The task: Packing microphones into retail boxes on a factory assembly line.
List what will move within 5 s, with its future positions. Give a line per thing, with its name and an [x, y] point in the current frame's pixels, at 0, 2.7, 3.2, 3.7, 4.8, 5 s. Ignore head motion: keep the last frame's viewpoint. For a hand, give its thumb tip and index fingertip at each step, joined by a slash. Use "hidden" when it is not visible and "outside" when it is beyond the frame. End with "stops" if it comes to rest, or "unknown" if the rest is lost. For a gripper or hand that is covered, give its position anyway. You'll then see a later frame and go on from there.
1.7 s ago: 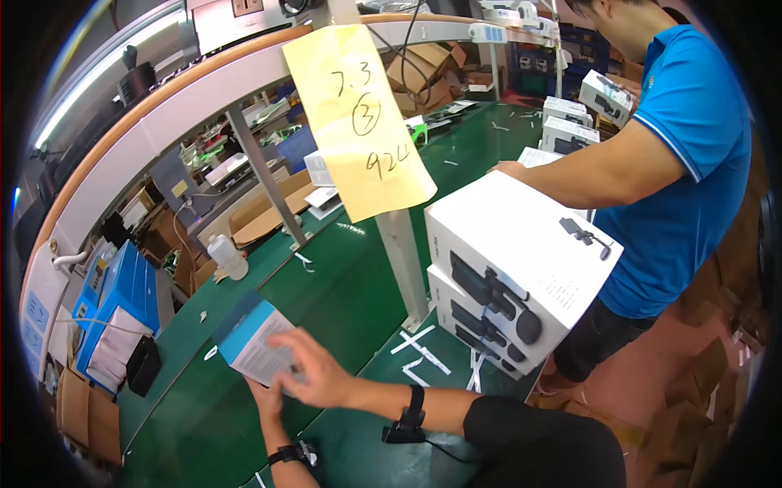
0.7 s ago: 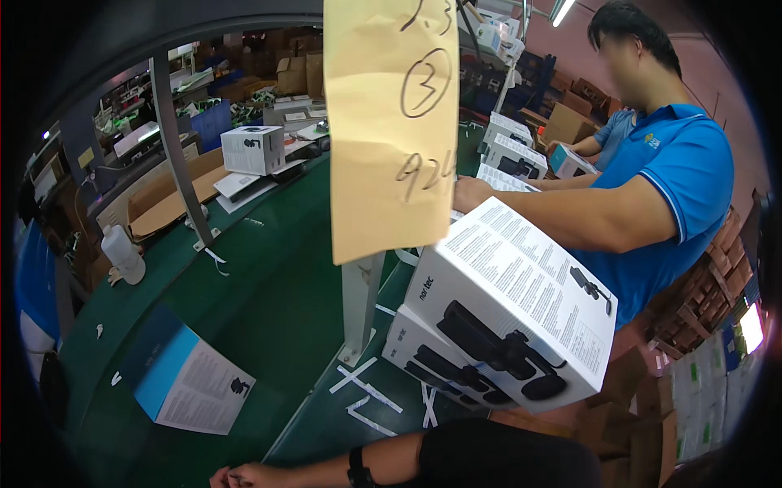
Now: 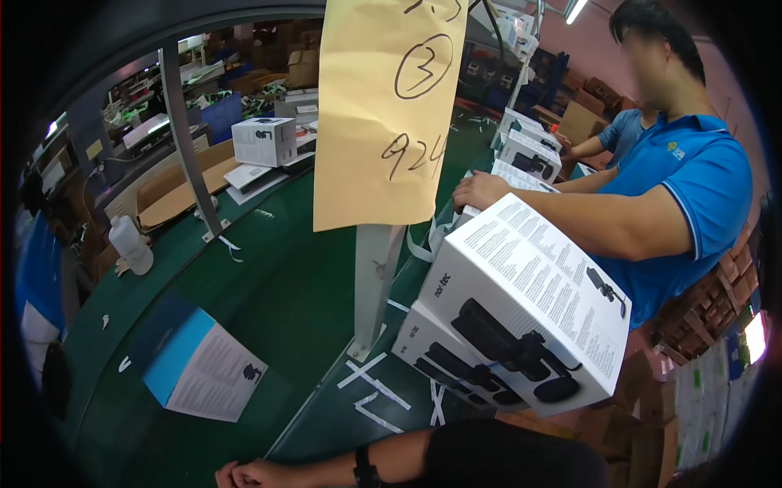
small yellow and black utility knife: hidden outside outside outside [264, 478] [266, 472]
right hand: [240, 484]/[246, 483] outside outside outside [264, 487]/outside [261, 484]/[262, 481]

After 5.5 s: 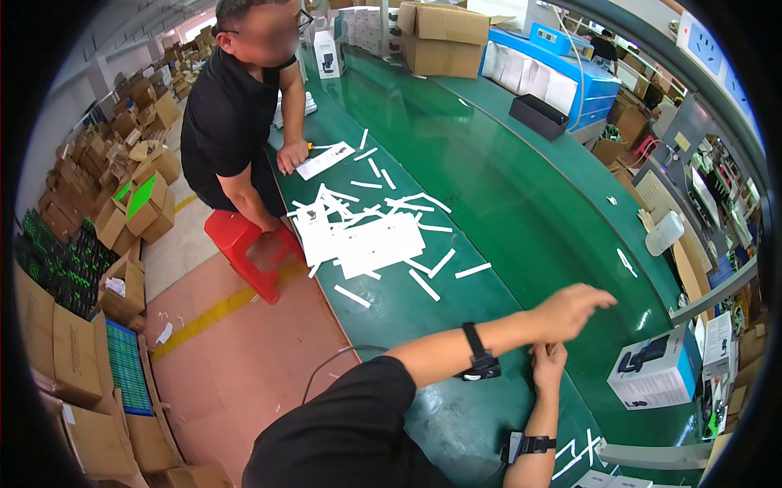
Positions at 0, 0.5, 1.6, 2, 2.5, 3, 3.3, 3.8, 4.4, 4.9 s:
left hand: [590, 309]/[613, 298] [534, 297]/[545, 296] [528, 304]/[539, 308] [527, 305]/[538, 309] [525, 307]/[535, 312] [525, 310]/[535, 313] [526, 310]/[535, 314] [527, 312]/[535, 316] stops
right hand: [540, 336]/[540, 338] [537, 343]/[533, 347] [530, 344]/[525, 348] [526, 344]/[524, 347] stops

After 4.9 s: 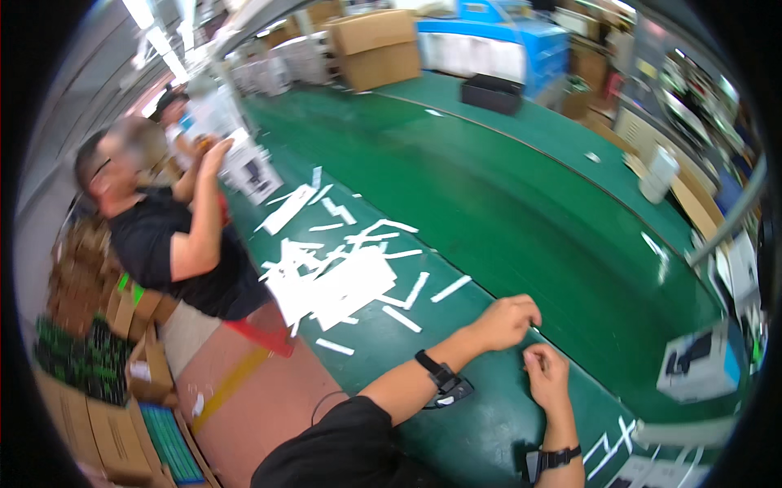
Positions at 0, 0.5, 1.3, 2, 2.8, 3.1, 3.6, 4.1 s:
small yellow and black utility knife: [540, 360] [531, 344] [538, 354] [529, 332] [545, 353] [554, 368] [547, 366] [544, 366]
left hand: [521, 318]/[530, 320] [506, 311]/[514, 317] [503, 303]/[512, 308] [503, 303]/[513, 308] [519, 316]/[527, 317] stops
right hand: [524, 354]/[524, 354] [525, 344]/[515, 347] [549, 320]/[532, 330] [538, 320]/[524, 323] [561, 327]/[546, 333] [566, 333]/[551, 340] [556, 335]/[542, 342] [551, 337]/[538, 344]

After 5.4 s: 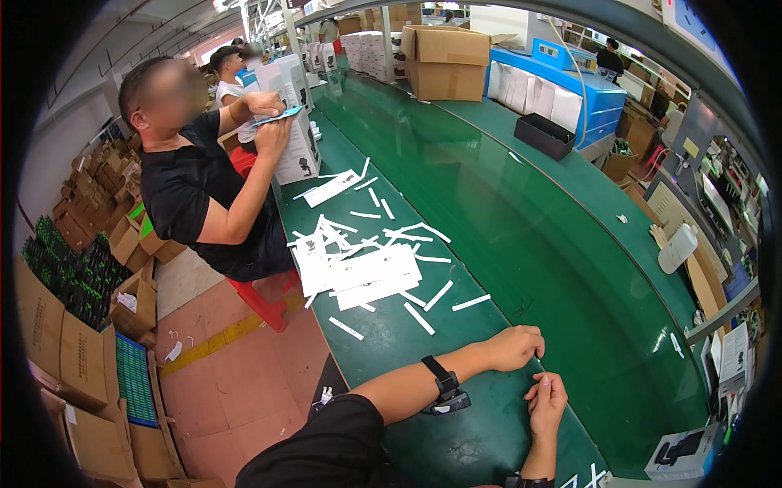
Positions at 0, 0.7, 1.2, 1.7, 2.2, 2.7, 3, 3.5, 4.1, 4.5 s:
white microphone box with blue lid: [296, 146] [296, 146] [296, 146] [296, 146] [296, 146] [296, 146] [296, 146] [296, 146] [296, 146] [463, 153]
left hand: [530, 349]/[537, 353] [530, 350]/[537, 353] [530, 349]/[537, 353] [529, 350]/[536, 354] [530, 349]/[536, 353] [529, 349]/[536, 353] [530, 349]/[536, 354] [530, 349]/[537, 353] [526, 340]/[541, 338] [476, 166]/[488, 138]
right hand: [546, 374]/[535, 379] [544, 375]/[534, 379] [544, 375]/[533, 380] [541, 377]/[531, 381] [542, 375]/[532, 379] [541, 376]/[531, 380] [541, 376]/[531, 380] [540, 375]/[531, 379] [529, 375]/[522, 377] [503, 370]/[509, 366]

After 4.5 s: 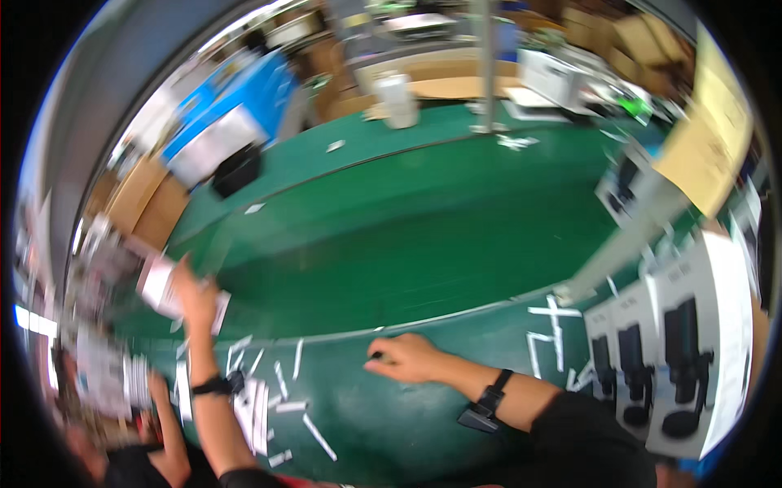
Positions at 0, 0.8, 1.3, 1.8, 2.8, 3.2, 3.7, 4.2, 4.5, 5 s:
white microphone box with blue lid: [181, 294] [201, 293] [185, 296] [197, 298] [336, 257] [361, 256] [351, 261] stops
small yellow and black utility knife: [376, 355] [369, 345] [355, 342] [349, 348] [401, 239] [437, 221] [439, 224] [436, 226] [434, 227] [441, 228]
left hand: [200, 283]/[183, 259] [172, 291]/[155, 277] [161, 268]/[149, 257] [201, 245]/[180, 239] [322, 252]/[277, 227] [374, 266]/[350, 248] [352, 258]/[344, 264] [371, 259]/[343, 230] [346, 254]/[324, 212] [356, 244]/[324, 215]
right hand: [367, 368]/[373, 357] [356, 352]/[364, 346] [356, 348]/[362, 342] [371, 344]/[373, 338] [377, 249]/[385, 195] [412, 235]/[414, 207] [419, 224]/[415, 217] [405, 247]/[411, 199] [398, 246]/[405, 205] [405, 229]/[407, 201]

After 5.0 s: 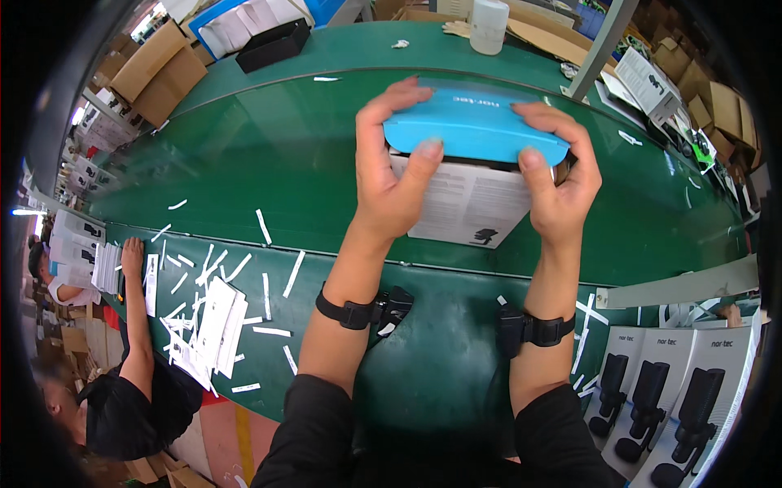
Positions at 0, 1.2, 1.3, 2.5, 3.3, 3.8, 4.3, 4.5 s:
white microphone box with blue lid: [469, 171] [503, 193] [503, 191] [524, 189] [531, 180] [550, 183] [567, 192] [565, 187]
small yellow and black utility knife: [561, 172] [576, 216] [575, 216] [590, 213] [594, 195] [596, 184] hidden hidden
left hand: [441, 147]/[409, 93] [504, 183]/[492, 153] [505, 180]/[493, 152] [505, 168]/[497, 157] [516, 175]/[508, 122] [519, 178]/[506, 120] [532, 175]/[524, 132] [528, 174]/[520, 134]
right hand: [515, 153]/[528, 121] [531, 190]/[554, 166] [532, 188]/[554, 165] [549, 182]/[566, 175] [557, 183]/[583, 135] [551, 183]/[586, 137] [573, 179]/[595, 147] [568, 178]/[593, 145]

